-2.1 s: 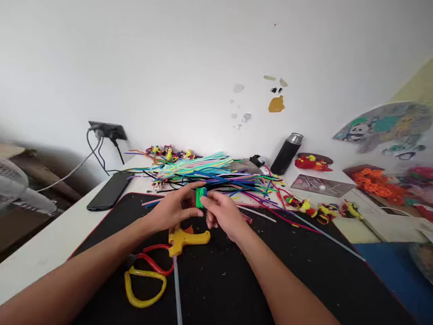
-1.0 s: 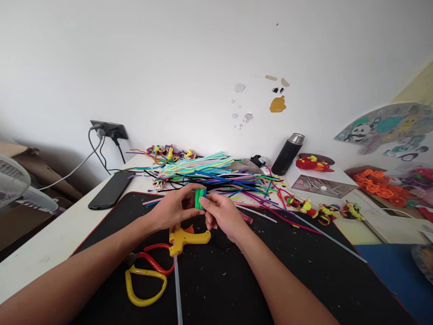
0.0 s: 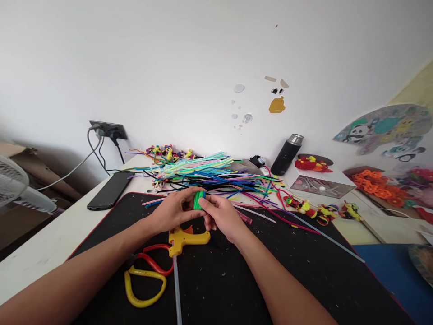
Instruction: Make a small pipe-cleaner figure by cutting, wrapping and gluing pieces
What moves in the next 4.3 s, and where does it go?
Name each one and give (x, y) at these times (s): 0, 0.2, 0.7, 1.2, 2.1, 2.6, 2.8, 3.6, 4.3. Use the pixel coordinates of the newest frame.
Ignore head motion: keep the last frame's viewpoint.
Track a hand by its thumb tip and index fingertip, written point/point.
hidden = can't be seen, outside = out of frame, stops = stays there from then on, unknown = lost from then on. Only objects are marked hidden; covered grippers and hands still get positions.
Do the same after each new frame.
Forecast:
left hand: (205, 214)/(206, 193) (200, 203)/(205, 185) (201, 203)/(203, 202) (192, 183)/(196, 191) (190, 184)/(196, 196) (196, 188)/(193, 189) (197, 188)/(194, 190) (202, 195)/(198, 200) (205, 196)/(199, 193)
right hand: (197, 198)/(202, 209) (198, 196)/(201, 205) (190, 207)/(198, 210) (196, 200)/(196, 203) (195, 202)/(198, 208) (210, 186)/(206, 197) (209, 186)/(206, 197) (200, 197)/(200, 196) (203, 192)/(202, 197)

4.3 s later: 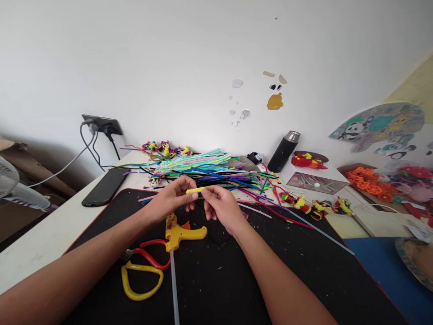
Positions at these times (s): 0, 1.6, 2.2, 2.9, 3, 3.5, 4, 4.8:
green, blue and yellow pipe-cleaner piece: (195, 191) (215, 189) (221, 189) (217, 193) (216, 190) (213, 191) (211, 190) (215, 191)
left hand: (201, 192)/(196, 189) (218, 187)/(213, 188) (218, 184)/(216, 185) (216, 187)/(214, 191) (220, 192)/(217, 190) (214, 180)/(206, 188) (215, 191)/(210, 188) (212, 187)/(212, 191)
right hand: (200, 188)/(199, 193) (222, 175)/(216, 191) (225, 176)/(220, 189) (217, 178)/(219, 193) (218, 177)/(219, 191) (218, 175)/(211, 188) (218, 175)/(214, 189) (216, 179)/(216, 193)

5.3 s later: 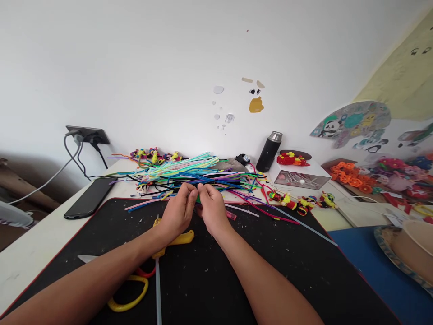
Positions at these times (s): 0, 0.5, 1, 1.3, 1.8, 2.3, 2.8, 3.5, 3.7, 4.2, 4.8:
green, blue and yellow pipe-cleaner piece: (198, 196) (197, 191) (197, 188) (196, 188) (194, 184) (193, 186) (192, 189) (161, 176) (154, 174) (156, 176) (158, 179)
yellow hot glue gun: (168, 244) (168, 244) (168, 244) (168, 244) (168, 244) (168, 244) (168, 244) (162, 241) (164, 240) (174, 230) (169, 225)
left hand: (196, 191)/(196, 196) (192, 183)/(192, 189) (193, 184)/(191, 187) (192, 185)/(191, 186) (196, 186)/(191, 183) (197, 187)/(191, 187) (197, 192)/(195, 186) (163, 180)/(166, 180) (157, 176)/(160, 178) (158, 178)/(162, 180) (164, 181)/(166, 181)
right hand: (198, 183)/(202, 198) (203, 176)/(199, 192) (200, 177)/(201, 191) (199, 179)/(201, 189) (201, 178)/(202, 188) (197, 181)/(201, 189) (196, 182)/(199, 188) (158, 234)/(165, 234) (163, 250)/(167, 236) (183, 231)/(183, 224) (133, 294)/(139, 264)

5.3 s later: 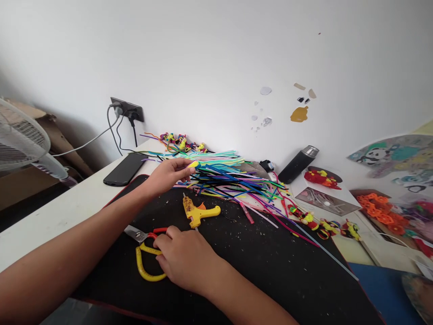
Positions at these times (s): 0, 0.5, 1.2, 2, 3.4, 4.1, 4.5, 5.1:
green, blue and yellow pipe-cleaner piece: (194, 165) (203, 171) (197, 163) hidden (210, 159) (213, 164) (213, 166) (213, 168)
scissors with red and yellow handles: (149, 246) (153, 239) (215, 184) (210, 194) (232, 191) (223, 197) stops
left hand: (199, 170)/(197, 169) (202, 177)/(204, 178) (200, 165)/(198, 168) unknown
right hand: (156, 258)/(158, 245) (162, 255)/(165, 246) (215, 190)/(220, 195) (217, 190)/(213, 194) (241, 181)/(221, 176) (218, 188)/(211, 191) (213, 189)/(210, 192) (213, 189)/(211, 193)

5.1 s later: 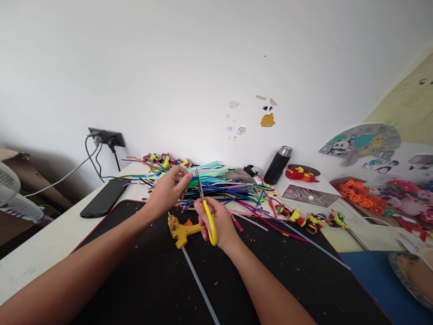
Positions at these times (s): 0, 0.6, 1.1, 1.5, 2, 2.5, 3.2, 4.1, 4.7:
scissors with red and yellow handles: (206, 210) (206, 210) (208, 209) (214, 204) (214, 202) (210, 208) (208, 210) (208, 211) (212, 207)
left hand: (194, 174)/(188, 179) (196, 176)/(189, 181) (200, 178)/(191, 183) (194, 171)/(189, 180) (195, 176)/(189, 174) (198, 179)/(194, 176) (200, 180)/(195, 178) (203, 182)/(196, 181) (193, 171)/(189, 176)
right hand: (192, 203)/(193, 207) (191, 202)/(196, 209) (197, 200)/(199, 208) (207, 191)/(202, 199) (217, 189)/(199, 193) (202, 195)/(196, 205) (194, 201)/(195, 208) (192, 203)/(196, 211) (203, 193)/(198, 204)

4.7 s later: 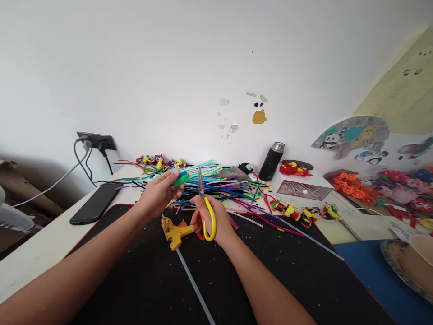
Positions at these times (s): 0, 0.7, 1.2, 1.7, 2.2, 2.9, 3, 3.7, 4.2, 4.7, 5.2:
green, blue and yellow pipe-cleaner piece: (181, 179) (184, 186) (196, 198) (199, 194) (200, 195) (186, 178) (185, 177) (191, 178) stops
left hand: (183, 171)/(180, 177) (187, 174)/(184, 185) (196, 185)/(201, 197) (198, 190)/(192, 198) (198, 194)/(195, 196) (183, 175)/(179, 184) (182, 173)/(178, 182) (189, 176)/(183, 185) (193, 178)/(185, 186) (191, 177)/(184, 186) (189, 175)/(182, 185)
right hand: (194, 193)/(191, 204) (191, 196)/(192, 195) (192, 197)/(197, 194) (194, 194)/(198, 192) (193, 196)/(199, 193) (192, 197)/(189, 205) (190, 199)/(188, 207) (186, 203)/(190, 208) (186, 204)/(193, 211) (184, 204)/(190, 208) (184, 204)/(187, 205)

